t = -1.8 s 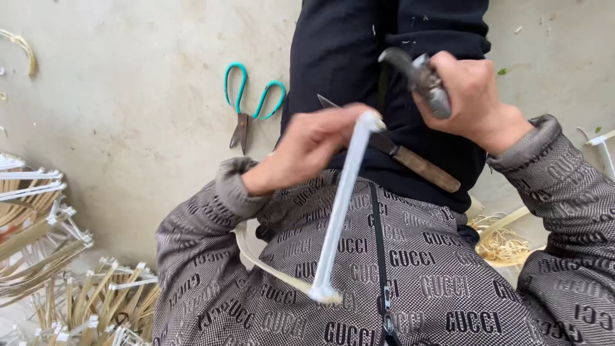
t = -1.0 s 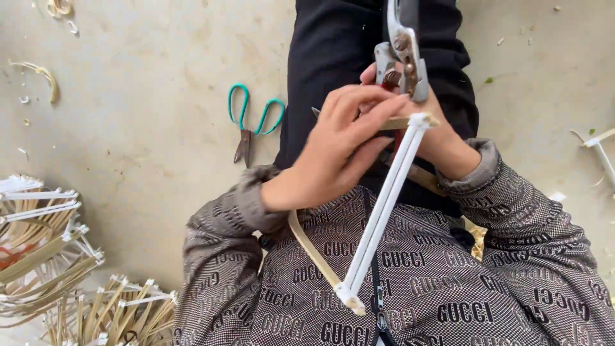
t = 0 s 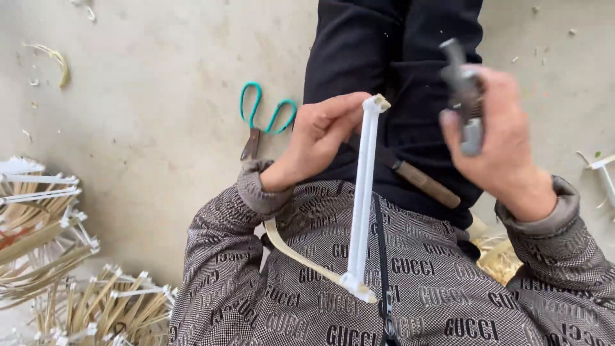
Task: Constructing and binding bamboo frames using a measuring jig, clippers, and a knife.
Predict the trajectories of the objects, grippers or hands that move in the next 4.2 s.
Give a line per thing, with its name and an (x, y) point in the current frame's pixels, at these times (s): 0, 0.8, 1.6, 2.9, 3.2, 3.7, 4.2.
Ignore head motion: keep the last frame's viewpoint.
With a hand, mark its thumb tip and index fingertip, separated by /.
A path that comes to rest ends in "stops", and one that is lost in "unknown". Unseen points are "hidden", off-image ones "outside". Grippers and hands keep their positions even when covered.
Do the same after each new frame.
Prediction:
red-handled pruning shears: (465, 96) (408, 127) (400, 84) (478, 111) stops
U-shaped bamboo frame with white crossbar: (351, 202) (357, 212) (342, 105) hidden hidden hidden hidden
U-shaped bamboo frame with white crossbar: hidden hidden hidden outside outside (595, 162) outside
left hand: (359, 111)/(374, 93) (366, 130)/(382, 112) (250, 16)/(266, 6) (349, 42)/(359, 3) (375, 32)/outside outside outside
right hand: (449, 113)/(469, 70) (415, 130)/(412, 106) (401, 125)/(410, 66) outside outside outside outside

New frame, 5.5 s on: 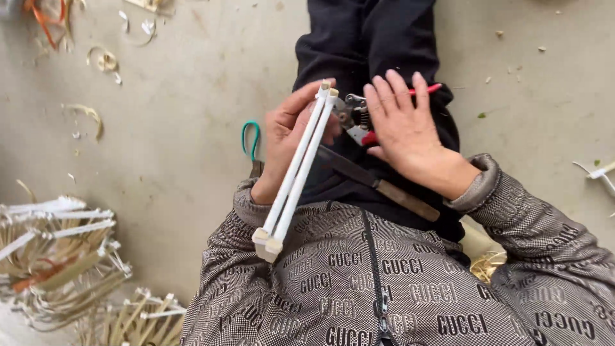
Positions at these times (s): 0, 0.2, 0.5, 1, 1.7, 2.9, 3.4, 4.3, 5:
red-handled pruning shears: (365, 113) (351, 102) (395, 93) (427, 126) (395, 139) (432, 136) (398, 136) (393, 96) (429, 86)
U-shaped bamboo frame with white crossbar: (296, 173) (316, 196) (329, 207) (332, 208) (340, 222) (334, 216) (334, 217) (285, 205) (356, 157)
left hand: (317, 104)/(329, 82) (320, 122)/(333, 104) (335, 131)/(347, 114) (338, 134)/(350, 119) (349, 132)/(361, 121) (347, 137)/(361, 125) (345, 140)/(359, 125) (282, 123)/(294, 111) (309, 195)/(340, 179)
right hand: (369, 149)/(364, 88) (375, 130)/(363, 81) (403, 124)/(396, 89) (414, 158)/(409, 134) (408, 144)/(403, 123) (410, 137)/(411, 118) (408, 148)/(405, 107) (387, 107)/(398, 96) (392, 114)/(393, 82)

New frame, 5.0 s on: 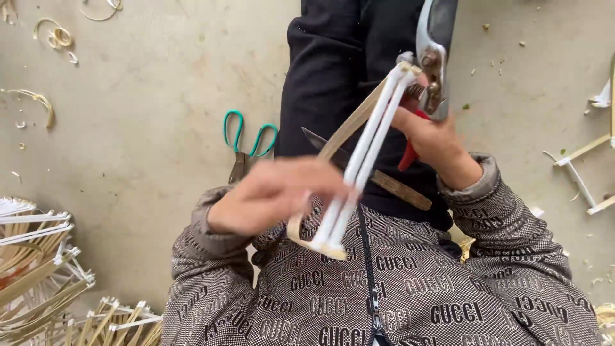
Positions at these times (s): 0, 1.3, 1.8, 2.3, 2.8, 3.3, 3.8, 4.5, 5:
red-handled pruning shears: (428, 85) (361, 125) stops
U-shaped bamboo frame with white crossbar: (356, 159) (327, 42) (423, 64) (446, 82) outside hidden hidden hidden hidden
U-shaped bamboo frame with white crossbar: hidden hidden hidden hidden hidden hidden outside outside (390, 42)
left hand: (312, 202)/(346, 185) (221, 25)/outside (373, 116)/(378, 21) (351, 21)/outside (379, 37)/(390, 1) (387, 18)/outside (368, 24)/(383, 0) (359, 11)/outside outside
right hand: (387, 113)/(388, 80) (387, 122)/(385, 75) (455, 90)/(444, 60) (474, 169)/(512, 142) outside outside outside outside (424, 183)/(407, 170)

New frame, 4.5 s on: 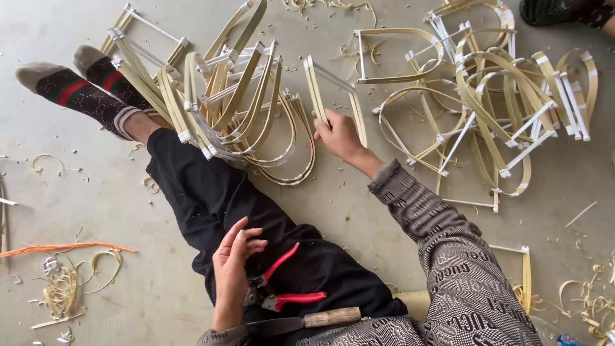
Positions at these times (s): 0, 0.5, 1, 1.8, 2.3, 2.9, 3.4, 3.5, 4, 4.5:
red-handled pruning shears: (271, 290) (271, 290) (271, 290) (317, 207) (284, 229) (278, 240) (299, 233) (306, 230) (303, 258) (293, 248)
U-shaped bamboo frame with white crossbar: (334, 101) (232, 255) (220, 303) outside (236, 304) (270, 324) (276, 329) (284, 334) outside outside
left hand: (240, 234)/(246, 219) (203, 248)/(198, 225) (193, 255)/(193, 236) (250, 293)/(253, 274) (186, 293)/(173, 279) (262, 263)/(250, 249) (257, 269)/(258, 253) (263, 273)/(265, 257) (271, 277)/(275, 265) (273, 281)/(273, 265)
right hand: (316, 121)/(314, 116) (303, 303)/(287, 303) (284, 341)/(257, 324) (288, 230)/(273, 214) (288, 260)/(266, 238) (272, 266)/(262, 247) (295, 250)/(287, 238) (301, 250)/(294, 239) (306, 268)/(291, 254) (291, 244)/(278, 224)

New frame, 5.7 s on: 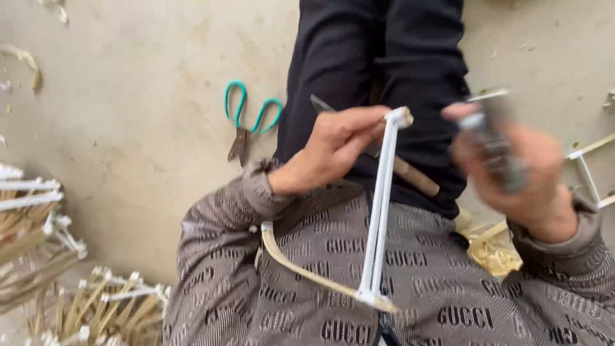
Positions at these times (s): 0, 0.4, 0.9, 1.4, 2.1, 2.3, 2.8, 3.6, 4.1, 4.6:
red-handled pruning shears: (493, 144) (433, 145) (413, 138) (409, 138) (403, 55) stops
wooden-handled knife: (380, 156) (380, 156) (380, 156) (380, 156) (380, 156) (378, 151) (399, 159) (429, 135) (401, 189) (419, 175)
U-shaped bamboo frame with white crossbar: (363, 213) (371, 222) (346, 215) (348, 225) (246, 127) (281, 125) (350, 120) (445, 108) (460, 160) (435, 163)
left hand: (381, 131)/(396, 119) (385, 135)/(397, 120) (372, 133)/(387, 111) (370, 145)/(388, 125) (283, 55)/(298, 42) (280, 56)/(295, 35) (328, 33)/(344, 36) (352, 120)/(371, 110) (356, 145)/(374, 140) (328, 170)/(342, 166)
right hand: (464, 152)/(463, 130) (423, 148)/(417, 117) (419, 154)/(423, 104) (407, 138)/(410, 116) (378, 120)/(380, 83) (353, 144)/(353, 107) (366, 134)/(349, 94) (409, 83)/(401, 71) (380, 160)/(379, 121) (410, 140)/(407, 117)

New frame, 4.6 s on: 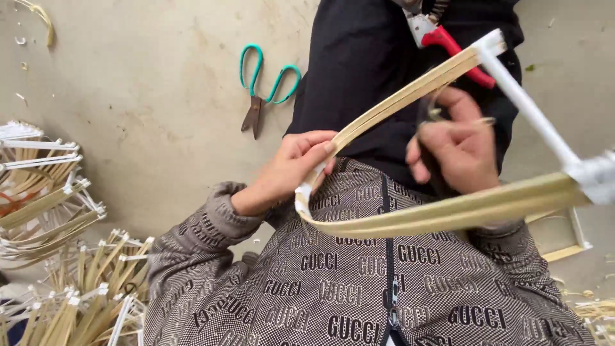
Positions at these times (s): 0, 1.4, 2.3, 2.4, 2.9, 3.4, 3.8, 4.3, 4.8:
wooden-handled knife: (432, 163) (387, 178) (423, 169) (425, 164) (392, 175) (429, 160) (396, 178) (411, 172) (392, 176)
U-shaped bamboo frame with white crossbar: (452, 149) (465, 192) (435, 195) (433, 191) (460, 183) (436, 187) (448, 189) (415, 215) (451, 191)
left hand: (330, 148)/(345, 143) (357, 141)/(379, 138) (327, 167)/(344, 169) (320, 162)/(340, 155) (355, 140)/(377, 132) (329, 156)/(350, 153) (355, 142)/(375, 140) (321, 168)/(342, 164) (353, 140)/(370, 138)
right hand: (428, 123)/(428, 93) (381, 165)/(385, 117) (398, 149)/(393, 147) (417, 128)/(414, 128) (379, 158)/(378, 124) (423, 124)/(411, 111) (386, 154)/(387, 118) (407, 154)/(401, 141) (378, 161)/(377, 127)

